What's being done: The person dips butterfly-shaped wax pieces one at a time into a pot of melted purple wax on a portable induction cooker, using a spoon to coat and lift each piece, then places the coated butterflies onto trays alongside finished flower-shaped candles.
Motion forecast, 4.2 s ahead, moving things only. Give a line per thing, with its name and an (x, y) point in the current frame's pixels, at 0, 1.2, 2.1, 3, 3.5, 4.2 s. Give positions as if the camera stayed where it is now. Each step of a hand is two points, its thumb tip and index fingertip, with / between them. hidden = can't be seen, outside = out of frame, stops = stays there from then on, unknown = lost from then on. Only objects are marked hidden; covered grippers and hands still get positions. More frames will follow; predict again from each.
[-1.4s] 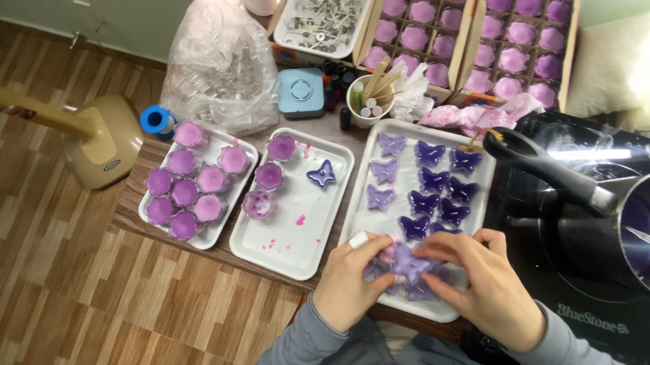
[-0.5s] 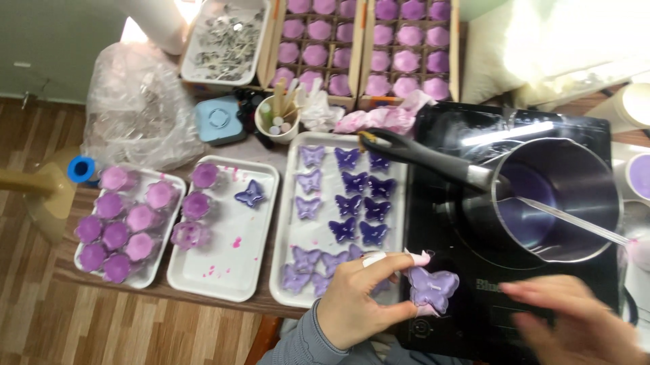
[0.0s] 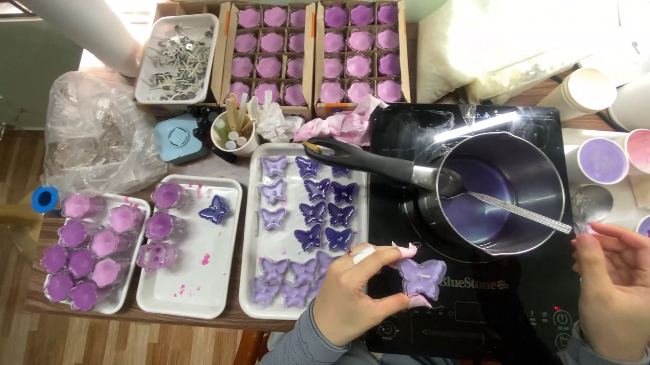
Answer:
purple butterfly candle in clear mold: (421, 278) (416, 256) (420, 249) (472, 213) (472, 213) (447, 206)
long metal spoon: (503, 205) (535, 197) (495, 214) (561, 219) (553, 237) (556, 199)
left hand: (420, 302)/(410, 250) (414, 279)/(404, 229) (416, 270)/(407, 221) (487, 236)/(454, 191) (492, 235)/(457, 190) (456, 232)/(421, 193)
right hand: (586, 235)/(596, 231) (588, 219)/(589, 213) (576, 243)/(564, 237) outside outside outside

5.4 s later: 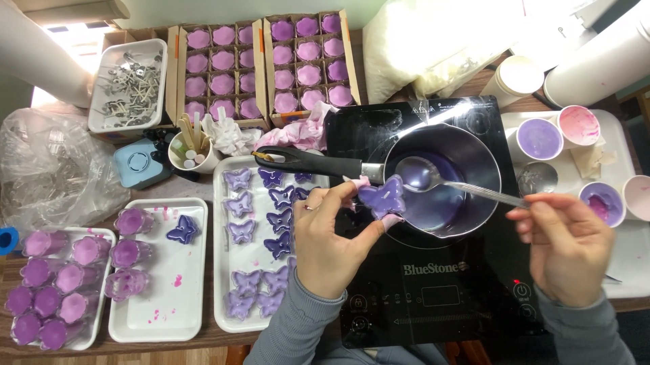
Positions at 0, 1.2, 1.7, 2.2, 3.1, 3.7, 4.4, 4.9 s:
purple butterfly candle in clear mold: (383, 198) (411, 191) (411, 189) (395, 184) (393, 183) (406, 183) (409, 182) (411, 180)
long metal spoon: (469, 189) (511, 199) (521, 186) (482, 180) (477, 187) (510, 171) (506, 190) (532, 162)
left hand: (392, 223)/(360, 185) (432, 210)/(397, 174) (429, 210)/(396, 172) (408, 209)/(373, 171) (405, 209)/(372, 172) (423, 204)/(390, 167) stops
right hand: (540, 205)/(533, 203) (627, 242)/(610, 235) (640, 229)/(618, 231) (527, 195)/(527, 194) (546, 200)/(537, 197) (614, 189)/(600, 193) (615, 232)/(599, 226) (645, 203)/(625, 202)

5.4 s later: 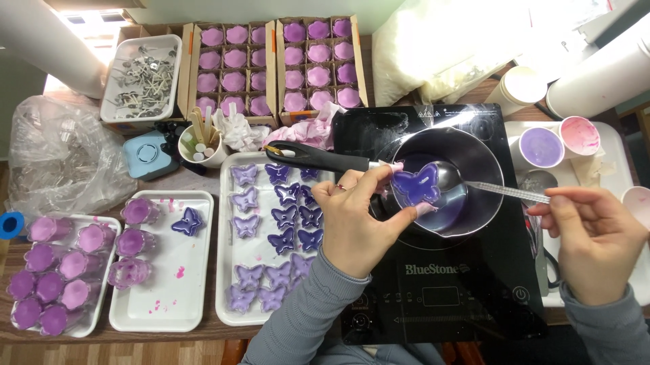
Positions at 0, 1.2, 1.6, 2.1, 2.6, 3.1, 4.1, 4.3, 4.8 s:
purple butterfly candle in clear mold: (416, 186) (326, 246) (280, 258) (227, 274) (183, 285) (143, 291) (147, 266) (150, 263) (158, 257)
long metal spoon: (490, 188) (466, 189) stops
left hand: (427, 213)/(398, 172) (343, 271)/(309, 226) (303, 285)/(268, 241) (255, 296)/(216, 258) (217, 305)/(176, 267) (177, 302)/(138, 266) (174, 278)/(149, 254) (176, 274)/(151, 252) (184, 271)/(157, 249)
right hand: (560, 196)/(553, 196) (378, 265)/(386, 215) (319, 274)/(317, 214) (270, 286)/(259, 222) (228, 291)/(210, 229) (188, 296)/(163, 245) (176, 270)/(146, 235) (179, 267)/(149, 234) (184, 263)/(154, 233)

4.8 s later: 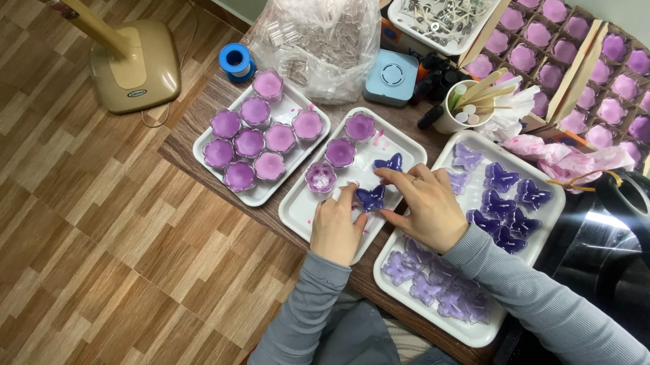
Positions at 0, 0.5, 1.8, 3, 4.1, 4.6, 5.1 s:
purple butterfly candle in clear mold: (434, 209) (434, 209) (434, 209) (469, 240) (639, 363) outside outside
left hand: (364, 218)/(354, 182) (365, 218)/(351, 183) (408, 206)/(405, 178) (460, 256)/(474, 216) outside outside outside
right hand: (382, 216)/(378, 172) (379, 215)/(372, 165) (467, 189)/(469, 166) (483, 263)/(495, 217) outside outside outside

